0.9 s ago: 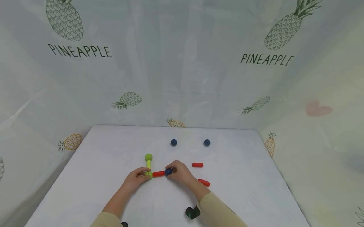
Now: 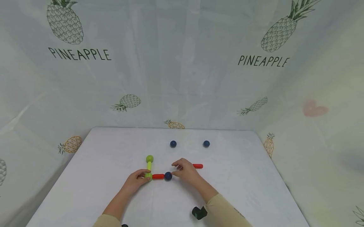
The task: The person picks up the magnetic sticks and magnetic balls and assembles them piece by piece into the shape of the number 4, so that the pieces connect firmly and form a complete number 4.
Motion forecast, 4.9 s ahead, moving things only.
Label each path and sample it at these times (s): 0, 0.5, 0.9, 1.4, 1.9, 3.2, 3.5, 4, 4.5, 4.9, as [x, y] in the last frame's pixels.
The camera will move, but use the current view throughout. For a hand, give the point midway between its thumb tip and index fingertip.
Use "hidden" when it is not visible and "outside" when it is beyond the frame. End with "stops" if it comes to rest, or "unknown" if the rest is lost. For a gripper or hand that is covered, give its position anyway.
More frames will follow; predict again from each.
red magnetic stick: [198, 166] [198, 166] [198, 166] [196, 165] [196, 166] [183, 165] [179, 164] [173, 163] [170, 163] [170, 163]
right hand: [172, 172] [185, 166] [191, 166] [195, 168] [195, 170] [180, 168] [176, 167] [170, 164] [168, 163] [167, 162]

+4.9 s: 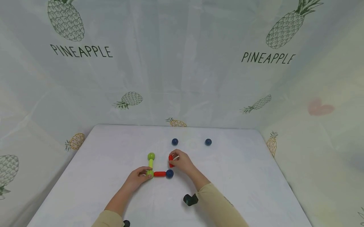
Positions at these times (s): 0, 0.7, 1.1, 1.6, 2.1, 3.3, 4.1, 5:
right hand: [169, 161] [168, 162] [167, 162] [166, 162] [168, 158] [174, 145] [174, 144] [173, 147]

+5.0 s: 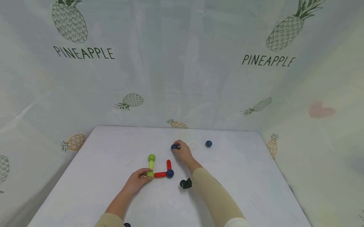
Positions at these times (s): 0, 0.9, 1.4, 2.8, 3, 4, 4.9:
blue magnetic ball: [174, 148] [169, 153] [168, 155] [167, 155] [167, 155] [170, 156] [170, 156]
right hand: [173, 149] [168, 153] [167, 155] [165, 156] [165, 156] [168, 156] [173, 157]

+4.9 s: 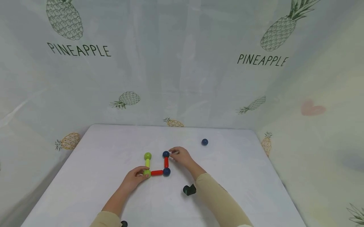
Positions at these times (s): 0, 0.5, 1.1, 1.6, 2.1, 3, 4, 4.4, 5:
red magnetic stick: hidden [202, 181] [202, 181] [202, 181] [202, 181] [200, 181] [185, 182] [177, 183] [172, 183]
right hand: [169, 155] [177, 159] [185, 166] [191, 174] [196, 181] [198, 184] [181, 184] [173, 184] [168, 183]

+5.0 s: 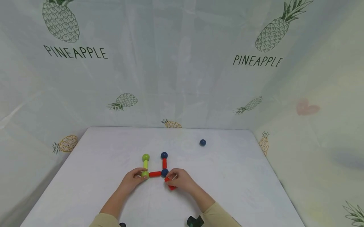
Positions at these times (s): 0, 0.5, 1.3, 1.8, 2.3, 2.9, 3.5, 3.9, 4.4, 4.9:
right hand: [166, 184] [164, 183] [164, 182] [164, 181] [166, 180] [174, 172] [184, 163] [191, 157] [197, 153] [201, 151]

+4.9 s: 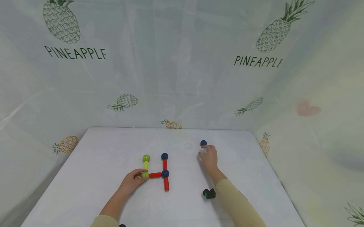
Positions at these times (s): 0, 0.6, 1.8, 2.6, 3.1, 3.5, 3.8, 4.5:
blue magnetic ball: [204, 143] [203, 144] [204, 145] [205, 144] [200, 144] [197, 146] [193, 148] [186, 159]
right hand: [201, 152] [202, 147] [204, 146] [204, 144] [200, 145] [197, 147] [192, 149] [184, 161]

